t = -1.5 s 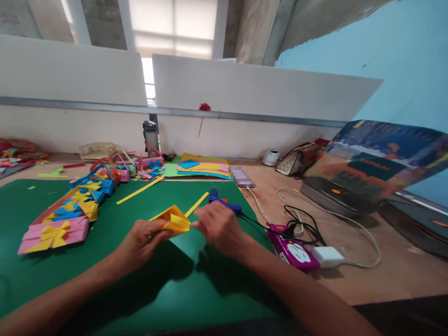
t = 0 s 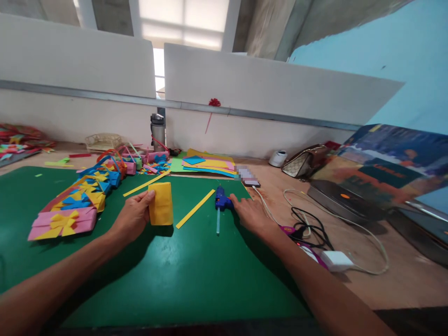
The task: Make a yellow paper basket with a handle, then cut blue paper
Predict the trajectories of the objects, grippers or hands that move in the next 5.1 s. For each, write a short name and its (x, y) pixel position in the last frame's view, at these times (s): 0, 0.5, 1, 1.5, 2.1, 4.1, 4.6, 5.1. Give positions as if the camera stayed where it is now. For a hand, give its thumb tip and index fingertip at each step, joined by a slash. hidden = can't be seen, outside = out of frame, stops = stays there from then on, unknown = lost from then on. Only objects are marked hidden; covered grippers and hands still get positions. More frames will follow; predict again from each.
yellow folded paper basket: (161, 203) (190, 181) (202, 189) (202, 188) (202, 188) (202, 188) (201, 189) (198, 186)
blue hot glue gun: (222, 200) (231, 186) (205, 207) (198, 215) (197, 215) (196, 215) (197, 212) (213, 207)
left hand: (158, 190)/(163, 191) (194, 191)/(198, 190) (201, 203)/(204, 201) (201, 201)/(199, 202) stops
right hand: (241, 208)/(230, 198) (229, 198)/(230, 196) (218, 235)/(208, 224) (209, 240)/(206, 237) (209, 240)/(208, 238) stops

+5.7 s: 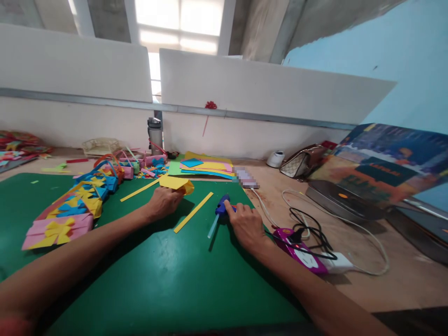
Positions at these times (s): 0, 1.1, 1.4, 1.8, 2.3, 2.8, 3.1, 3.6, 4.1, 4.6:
yellow folded paper basket: (176, 184) (173, 190) (176, 189) (180, 186) (178, 183) (187, 193) (192, 191) (192, 217) (196, 219) (197, 219)
blue hot glue gun: (224, 206) (237, 212) stops
yellow paper strip: (193, 212) (189, 219) (190, 207) (187, 204) (187, 202) (187, 178) (199, 183) (262, 169) (258, 171) (259, 178)
right hand: (236, 212)/(226, 202) (203, 211)/(199, 209) (207, 200)/(203, 202) (197, 185)/(195, 189) (187, 180)/(187, 186) (195, 194)/(196, 200) (197, 206)/(205, 216) (218, 205)/(219, 212) (216, 208)/(217, 214) (213, 212)/(213, 216)

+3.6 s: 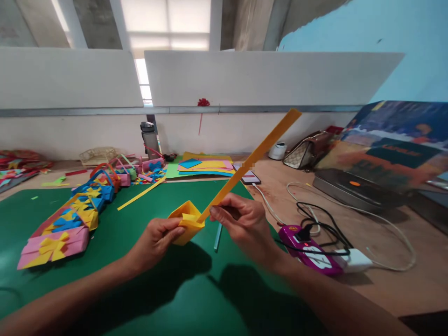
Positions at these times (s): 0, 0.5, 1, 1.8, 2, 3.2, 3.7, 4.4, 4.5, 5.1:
yellow folded paper basket: (186, 222) (190, 224) (191, 224) (191, 225) (191, 224) (194, 227) (192, 234) (190, 239) stops
yellow paper strip: (249, 163) (246, 167) (248, 174) (248, 177) (248, 178) (248, 173) (267, 190) (221, 275) (215, 276) (193, 275)
left hand: (186, 228)/(192, 235) (189, 232)/(193, 240) (190, 233)/(198, 236) (191, 232)/(197, 236) (191, 231)/(196, 237) (199, 225)/(201, 231) (198, 222)/(199, 237) (197, 222)/(197, 239) (197, 222)/(195, 240) (194, 220)/(195, 230)
right hand: (209, 208)/(210, 215) (207, 211)/(209, 218) (204, 215)/(205, 220) (204, 217)/(205, 223) (203, 217)/(203, 221) (201, 220)/(194, 220) (199, 221)/(193, 222) (204, 224)/(194, 225) (205, 225)/(195, 224) (207, 227)/(193, 218)

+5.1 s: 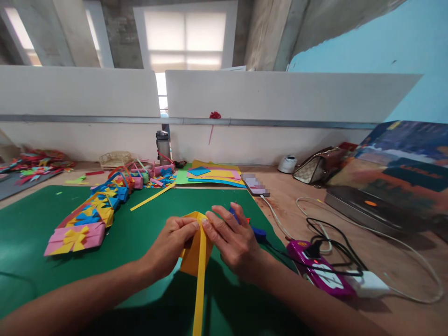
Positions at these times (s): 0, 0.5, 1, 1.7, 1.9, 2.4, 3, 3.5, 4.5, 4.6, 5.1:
yellow folded paper basket: (196, 243) (196, 233) (199, 228) (205, 232) (205, 232) (203, 230) (204, 236) (204, 238) (205, 238) (205, 239) (202, 228)
yellow paper strip: (201, 277) (190, 275) (182, 276) (185, 282) (184, 282) (183, 284) (177, 271) (179, 269) (183, 275) (182, 275) (186, 259)
left hand: (204, 224)/(205, 234) (200, 216)/(204, 225) (206, 221)/(201, 233) (207, 232)/(201, 240) (207, 235)/(201, 242) (207, 236)/(203, 245) (205, 226)/(206, 226) (208, 227)/(202, 238) (210, 226)/(201, 239) (210, 227)/(202, 239) (203, 218)/(199, 224)
right hand: (216, 232)/(203, 223) (212, 235)/(199, 230) (210, 229)/(205, 232) (209, 229)/(210, 233) (210, 231)/(208, 236) (212, 232)/(211, 240) (215, 220)/(215, 227) (215, 218)/(213, 222) (214, 226)/(208, 235) (215, 226)/(209, 235) (221, 219)/(218, 227)

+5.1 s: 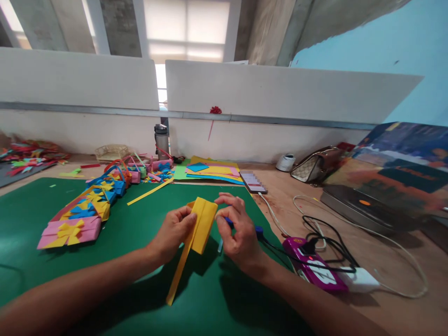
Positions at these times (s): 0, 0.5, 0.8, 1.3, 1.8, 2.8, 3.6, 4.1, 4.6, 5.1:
yellow folded paper basket: (201, 224) (189, 204) (191, 206) (193, 208) (200, 220) (205, 238) (212, 222) (214, 223) (217, 230) (215, 232)
yellow paper strip: (185, 255) (197, 236) (200, 241) (200, 244) (193, 258) (195, 271) (198, 252) (204, 250) (208, 263) (208, 261)
left hand: (202, 214)/(198, 220) (191, 202)/(190, 196) (192, 203)/(192, 197) (195, 203)/(196, 196) (205, 215)/(209, 209) (212, 232)/(216, 232) (203, 234)/(202, 225) (206, 235)/(200, 231) (215, 241)/(213, 243) (213, 251)/(213, 243)
right hand: (221, 215)/(217, 223) (203, 222)/(205, 234) (199, 233)/(207, 247) (200, 236)/(206, 252) (213, 220)/(213, 227) (206, 209)/(207, 217) (216, 197)/(216, 204) (218, 195)/(220, 204) (215, 198)/(215, 206) (212, 200)/(213, 207)

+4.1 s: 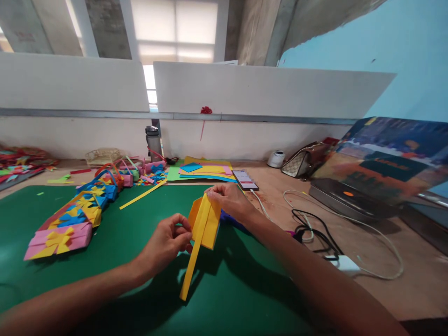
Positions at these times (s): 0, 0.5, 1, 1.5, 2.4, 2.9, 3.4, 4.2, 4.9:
yellow folded paper basket: (204, 221) (207, 228) (206, 229) (206, 230) (204, 224) (187, 201) (181, 187) (176, 167) (175, 168)
yellow paper strip: (195, 248) (200, 260) (199, 259) (198, 261) (193, 254) (183, 224) (178, 209) (180, 186) (179, 186)
left hand: (197, 233)/(191, 230) (205, 239)/(205, 241) (204, 248)/(205, 241) (204, 250)/(205, 242) (200, 242)/(196, 244) (187, 216)/(182, 217) (181, 202)/(176, 203) (180, 178)/(176, 180) (179, 178)/(175, 180)
right hand: (208, 193)/(210, 202) (205, 196)/(206, 205) (203, 198)/(204, 206) (202, 200)/(203, 208) (204, 193)/(203, 200) (205, 189)/(205, 182) (223, 173)/(220, 171) (207, 183)/(207, 180) (201, 182)/(203, 178)

